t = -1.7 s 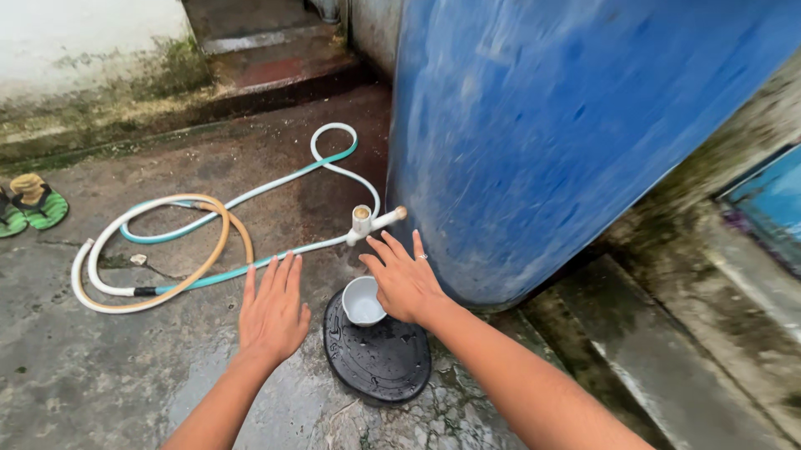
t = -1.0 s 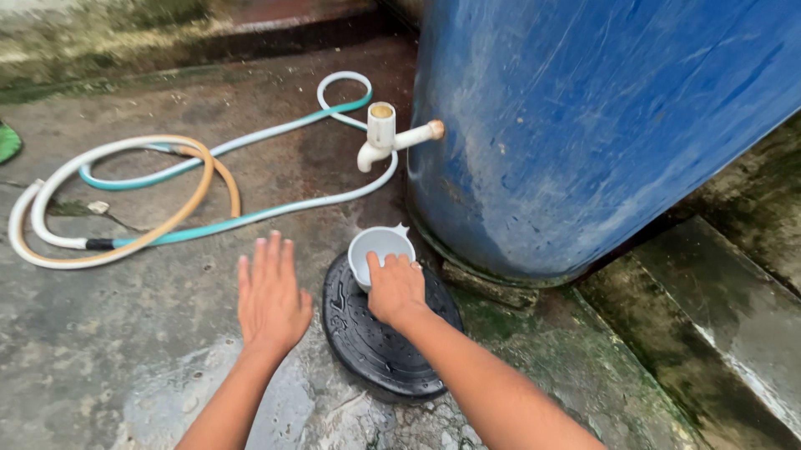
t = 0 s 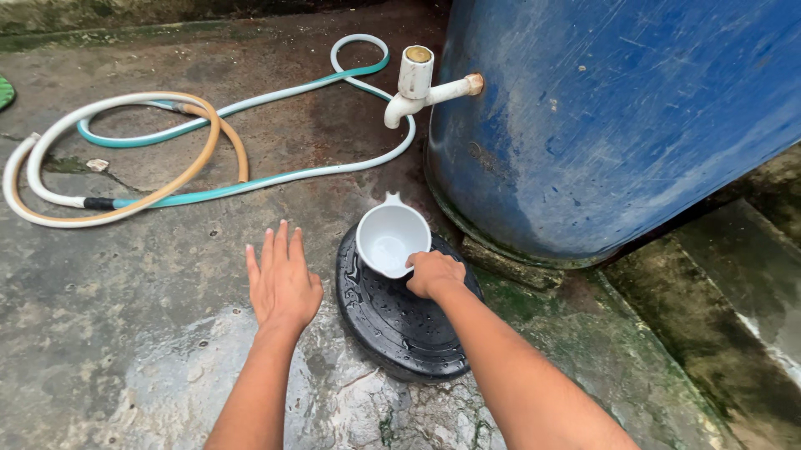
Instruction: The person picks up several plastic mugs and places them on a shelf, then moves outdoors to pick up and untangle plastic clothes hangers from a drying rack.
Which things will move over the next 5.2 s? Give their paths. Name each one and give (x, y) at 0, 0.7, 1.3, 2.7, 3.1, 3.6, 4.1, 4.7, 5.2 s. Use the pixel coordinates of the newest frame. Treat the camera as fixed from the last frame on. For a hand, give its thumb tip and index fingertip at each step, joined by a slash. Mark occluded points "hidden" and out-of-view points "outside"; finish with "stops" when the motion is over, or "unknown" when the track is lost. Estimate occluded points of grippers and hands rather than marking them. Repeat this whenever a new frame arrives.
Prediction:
round white floral plastic mug: (393, 239) (327, 215) (331, 158) hidden hidden hidden hidden hidden hidden
left hand: (309, 276)/(295, 229) (293, 204)/(284, 207) (290, 160)/(293, 157) unknown
right hand: (415, 286)/(410, 266) (355, 243)/(359, 205) (360, 190)/(367, 140) unknown

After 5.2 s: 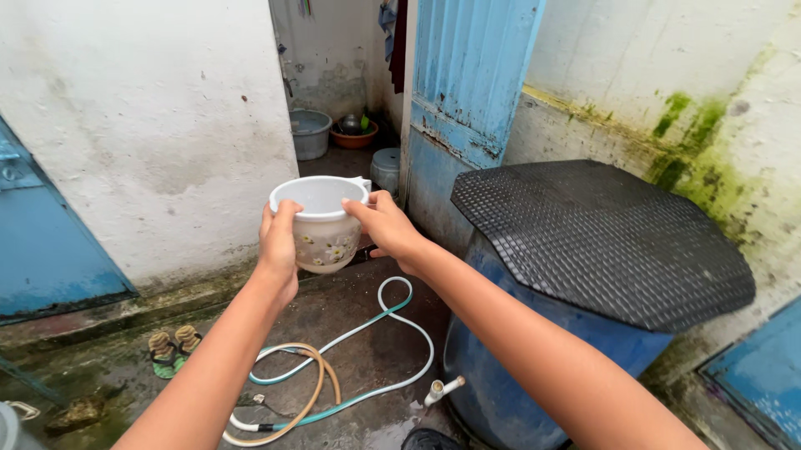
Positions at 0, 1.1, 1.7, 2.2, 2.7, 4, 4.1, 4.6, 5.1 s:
round white floral plastic mug: (322, 222) (329, 124) (345, 92) (350, 78) (345, 67) (333, 21) (331, 18) (310, 15) (284, 1)
left hand: (297, 202)/(292, 191) (303, 112)/(311, 110) (324, 87)/(328, 85) (332, 68)/(335, 69) (329, 63)/(332, 64) (322, 15)/(324, 25) (320, 10)/(322, 21) (299, 7)/(301, 20) outside/(274, 2)
right hand: (347, 203)/(363, 201) (346, 128)/(353, 122) (359, 92)/(364, 88) (362, 76)/(367, 77) (355, 66)/(360, 64) (343, 19)/(340, 18) (341, 14)/(339, 14) (318, 11)/(318, 13) outside

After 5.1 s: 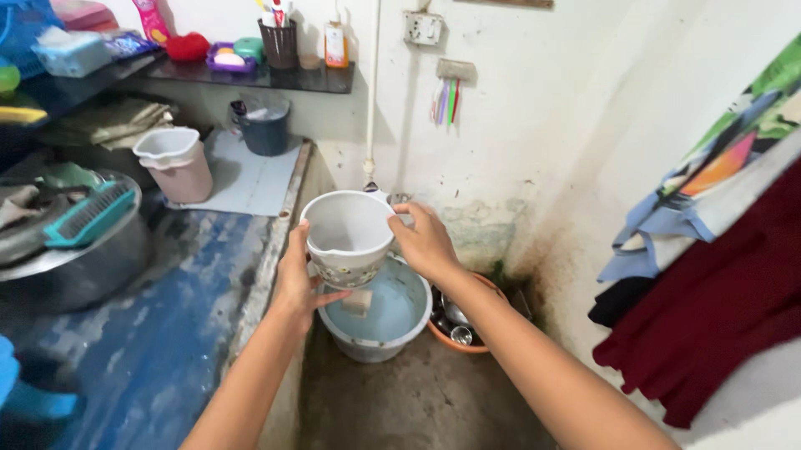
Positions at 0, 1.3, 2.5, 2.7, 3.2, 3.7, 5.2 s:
round white floral plastic mug: (348, 238) (272, 149) (190, 181) (183, 196) (194, 199) (192, 196) (187, 135)
nested pink and white square mugs: (175, 165) (175, 165) (175, 165) (175, 165) (175, 165) (175, 165) (169, 221)
left hand: (304, 223)/(316, 230) (235, 140)/(248, 153) (163, 188)/(162, 189) (166, 211)/(155, 211) (175, 216)/(162, 212) (172, 203)/(161, 204) (185, 210)/(185, 194)
right hand: (388, 218)/(395, 209) (296, 124)/(294, 124) (204, 156)/(196, 156) (194, 167)/(184, 166) (203, 175)/(201, 181) (201, 177)/(200, 183) (198, 106)/(184, 114)

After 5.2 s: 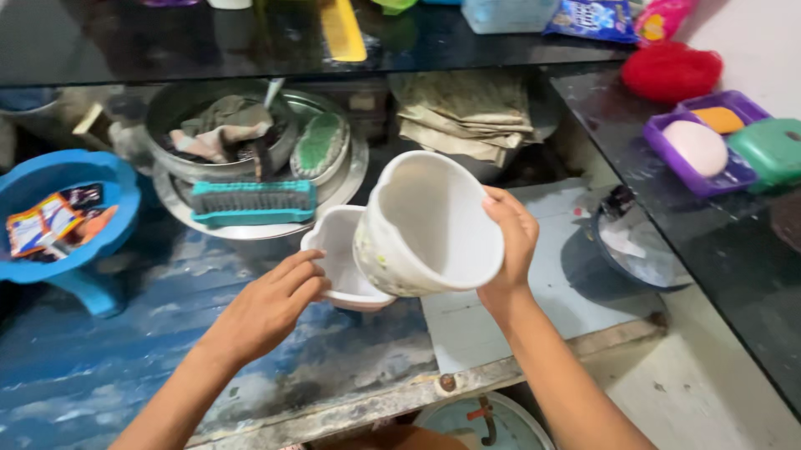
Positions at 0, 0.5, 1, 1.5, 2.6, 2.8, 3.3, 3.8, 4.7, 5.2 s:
round white floral plastic mug: (428, 225) (361, 244) (363, 236) (354, 244) (353, 263) (381, 252) (382, 247) (366, 250) (376, 249) (378, 255)
nested pink and white square mugs: (343, 260) (369, 303) (368, 295) (372, 300) (400, 301) (410, 297) (381, 303) (333, 270) (399, 309) (414, 295)
left hand: (301, 301)/(322, 288) (316, 316)/(314, 301) (337, 290)/(300, 223) (349, 306)/(319, 241) (390, 315)/(349, 317) (406, 315)/(372, 303) (362, 303)/(335, 276) (405, 294)/(378, 306) (394, 310)/(377, 303) (409, 312)/(391, 312)
right hand: (494, 205)/(468, 195) (405, 212)/(398, 206) (410, 209)/(405, 213) (388, 202)/(382, 204) (417, 241)/(398, 252) (436, 243)/(421, 248) (440, 253)/(424, 273) (429, 275)/(422, 285) (439, 270)/(430, 267) (437, 268)/(423, 277)

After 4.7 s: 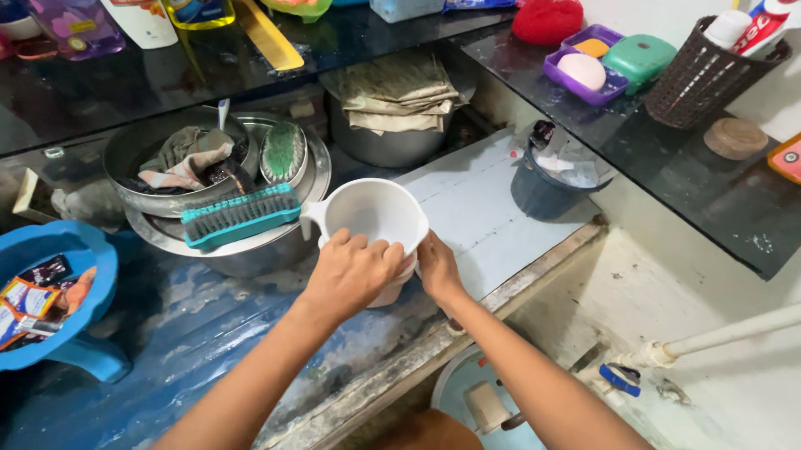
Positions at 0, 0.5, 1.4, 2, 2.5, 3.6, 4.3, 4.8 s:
round white floral plastic mug: (370, 221) (378, 224) (427, 165) (426, 160) (425, 156) (426, 144) stops
nested pink and white square mugs: (393, 288) (408, 269) (430, 222) (424, 217) (424, 213) (425, 203) (420, 201) (410, 197)
left hand: (403, 266)/(387, 265) (415, 263)/(401, 268) (416, 227)/(386, 174) (411, 201)/(387, 156) (405, 199)/(376, 170) (409, 187)/(383, 158) (400, 195)/(376, 172) (350, 233)/(337, 199)
right hand: (422, 232)/(412, 235) (420, 230)/(408, 245) (471, 191)/(461, 193) (445, 208)/(460, 194) (435, 220)/(459, 168) (467, 177)/(473, 147) (448, 182)/(460, 150) (431, 205)/(454, 156)

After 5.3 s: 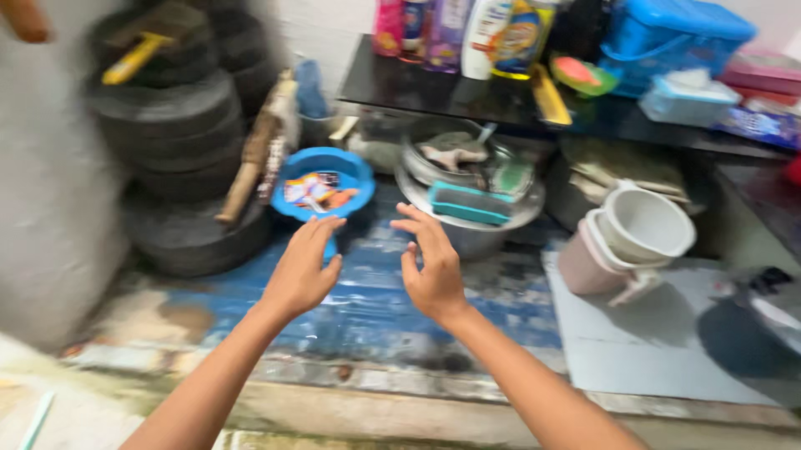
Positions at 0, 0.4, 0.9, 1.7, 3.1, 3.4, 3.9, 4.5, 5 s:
left hand: (337, 257)/(340, 220) (159, 304)/(152, 258) outside outside outside outside outside outside outside
right hand: (413, 249)/(397, 224) (237, 261)/(194, 263) outside outside outside outside outside outside outside

